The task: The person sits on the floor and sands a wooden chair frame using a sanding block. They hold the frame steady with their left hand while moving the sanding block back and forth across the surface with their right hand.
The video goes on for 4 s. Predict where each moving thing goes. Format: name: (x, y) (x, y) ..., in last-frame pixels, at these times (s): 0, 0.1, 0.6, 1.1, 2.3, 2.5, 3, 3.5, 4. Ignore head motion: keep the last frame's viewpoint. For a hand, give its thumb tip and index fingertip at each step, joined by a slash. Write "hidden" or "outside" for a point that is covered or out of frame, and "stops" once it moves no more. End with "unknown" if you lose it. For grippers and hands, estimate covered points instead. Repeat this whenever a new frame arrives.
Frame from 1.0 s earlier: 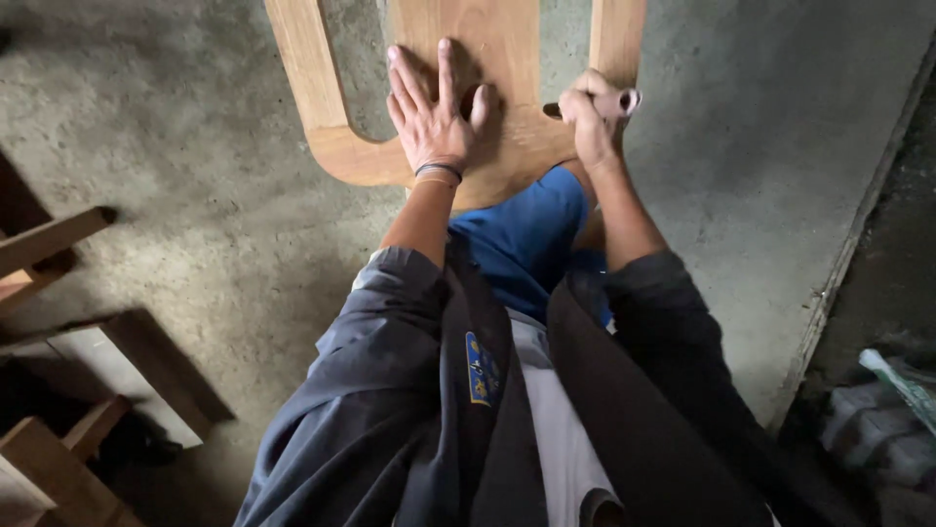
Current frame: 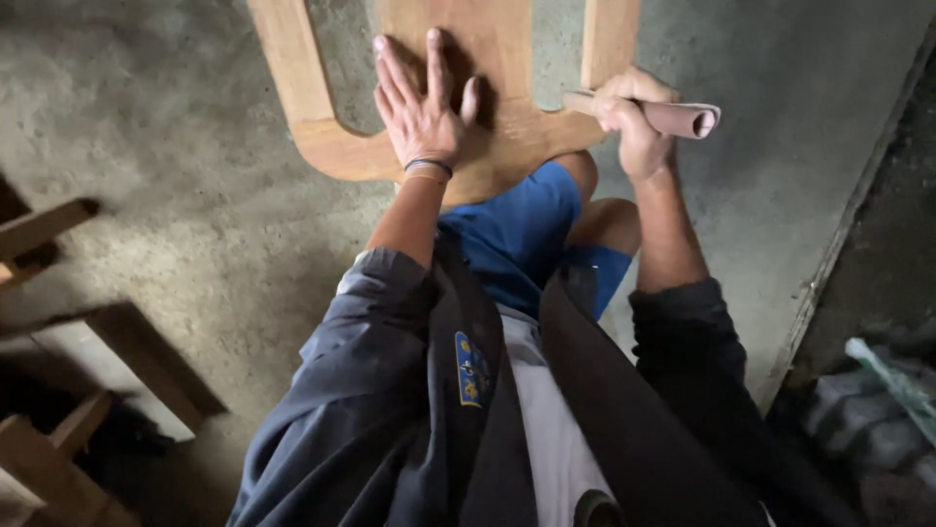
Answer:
rolled sandpaper sanding stick: (643, 113) (610, 99) (604, 101) (641, 123) (635, 123) (609, 106) (625, 129) (614, 121) (587, 99)
right hand: (601, 102)/(600, 124) (576, 93)/(578, 113) (571, 89)/(574, 111) (603, 107)/(592, 133) (594, 106)/(608, 132) (578, 98)/(585, 118) (581, 110)/(588, 129) (585, 104)/(588, 127) (607, 112)/(583, 101)

